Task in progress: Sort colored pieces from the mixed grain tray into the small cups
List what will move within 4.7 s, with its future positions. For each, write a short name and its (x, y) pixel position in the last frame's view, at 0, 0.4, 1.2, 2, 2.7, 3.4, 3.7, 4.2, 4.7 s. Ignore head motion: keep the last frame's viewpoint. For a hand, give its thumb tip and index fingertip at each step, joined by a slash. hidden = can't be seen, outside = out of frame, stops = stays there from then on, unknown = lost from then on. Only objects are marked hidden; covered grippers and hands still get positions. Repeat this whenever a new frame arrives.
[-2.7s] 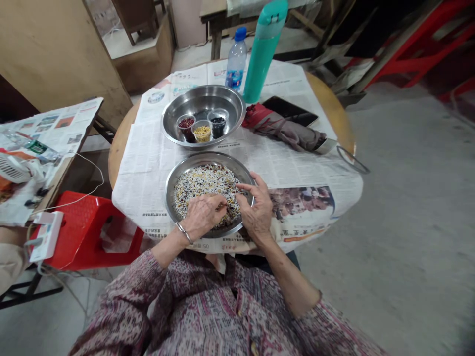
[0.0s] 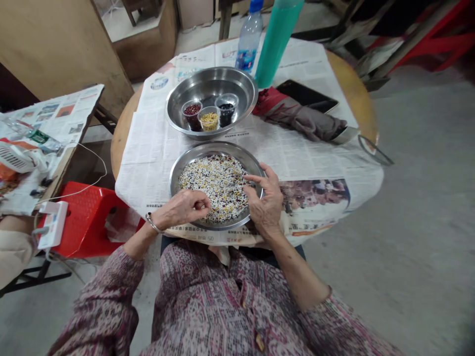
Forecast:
left hand: (208, 210)/(208, 213) (209, 191)/(208, 192) (236, 200)/(237, 201) (231, 199)/(234, 198) (228, 180)/(235, 185) (240, 190)/(245, 190) (241, 186)/(243, 187) (238, 189)/(240, 189) (239, 192)/(241, 192)
right hand: (247, 186)/(244, 179) (246, 185)/(243, 179) (247, 183)/(243, 179) (249, 182)/(243, 179) (262, 179)/(249, 174) (267, 178)/(251, 173) stops

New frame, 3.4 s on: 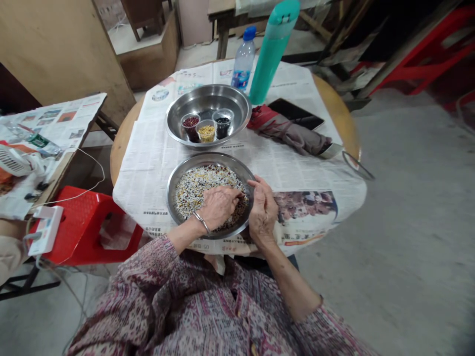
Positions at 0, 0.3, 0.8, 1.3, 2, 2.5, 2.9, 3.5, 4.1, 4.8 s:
handful of red beans: hidden hidden hidden hidden hidden hidden hidden hidden (208, 192) (193, 198)
left hand: (236, 199)/(241, 199) (237, 195)/(238, 197) (234, 199)/(236, 199) (235, 201)/(237, 201) (237, 192)/(239, 193) (239, 193)/(239, 195) (234, 182)/(238, 185) (237, 185)/(240, 184) (216, 181)/(214, 187) (187, 189)/(191, 188)
right hand: (260, 188)/(246, 183) (260, 188)/(246, 183) (258, 188)/(245, 184) (259, 188)/(245, 184) (258, 189)/(245, 183) (257, 188)/(245, 183) (257, 188)/(245, 183) (258, 188)/(245, 183) (257, 188)/(244, 183) (250, 191)/(241, 186)

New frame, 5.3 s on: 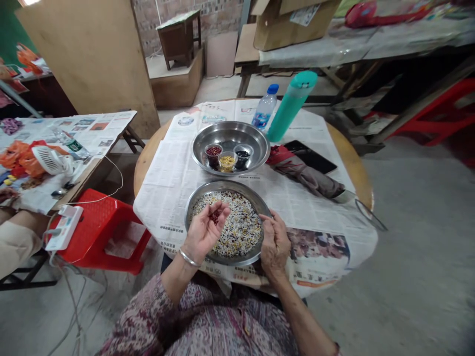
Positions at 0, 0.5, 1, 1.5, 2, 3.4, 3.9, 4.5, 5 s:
handful of red beans: (216, 214) (212, 200) hidden hidden hidden hidden hidden hidden hidden
left hand: (210, 206)/(218, 205) (207, 188)/(211, 189) (208, 124)/(218, 138) (208, 125)/(226, 135) (213, 149)/(217, 146) (195, 209)/(199, 204) stops
right hand: (268, 223)/(259, 217) (266, 223)/(257, 218) (264, 224)/(257, 219) (265, 224)/(257, 219) (266, 223)/(258, 218) (218, 234)/(214, 235) (217, 213)/(222, 203) (224, 251)/(222, 256) (218, 226)/(221, 213)

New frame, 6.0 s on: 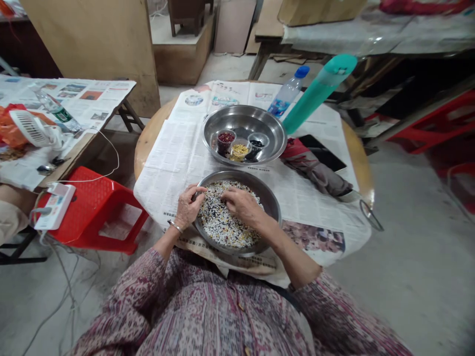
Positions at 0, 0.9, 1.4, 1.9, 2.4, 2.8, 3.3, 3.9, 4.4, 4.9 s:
right hand: (228, 202)/(219, 202) (228, 227)/(222, 231) (232, 206)/(227, 204) (226, 210)/(220, 213) (219, 213)/(208, 200) (238, 202)/(229, 201) (241, 232)/(237, 229) (229, 209)/(224, 198) (232, 236)/(225, 237) (251, 226)/(252, 232)

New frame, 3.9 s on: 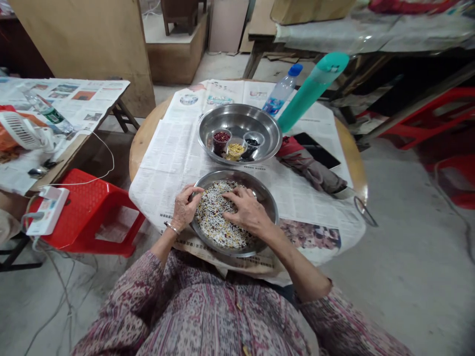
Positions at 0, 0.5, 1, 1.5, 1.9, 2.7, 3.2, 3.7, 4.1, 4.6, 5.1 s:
right hand: (227, 209)/(221, 199) (230, 236)/(222, 238) (249, 226)/(250, 232) (244, 206)/(238, 198) (237, 205)/(232, 204) (231, 202)/(230, 195) (213, 233)/(206, 233) (240, 215)/(232, 211) (234, 214)/(228, 214) (212, 221)/(207, 223) (232, 201)/(228, 197)

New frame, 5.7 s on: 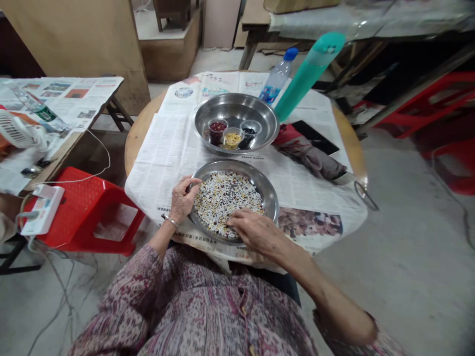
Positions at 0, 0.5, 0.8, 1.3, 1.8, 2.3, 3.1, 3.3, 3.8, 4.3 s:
right hand: (236, 226)/(229, 231) (223, 204)/(219, 200) (214, 203)/(207, 204) (222, 191)/(216, 193) (234, 192)/(227, 193) (232, 209)/(225, 212) (210, 222)/(200, 223) (219, 210)/(211, 212) (244, 210)/(237, 208) (228, 220)/(220, 223)

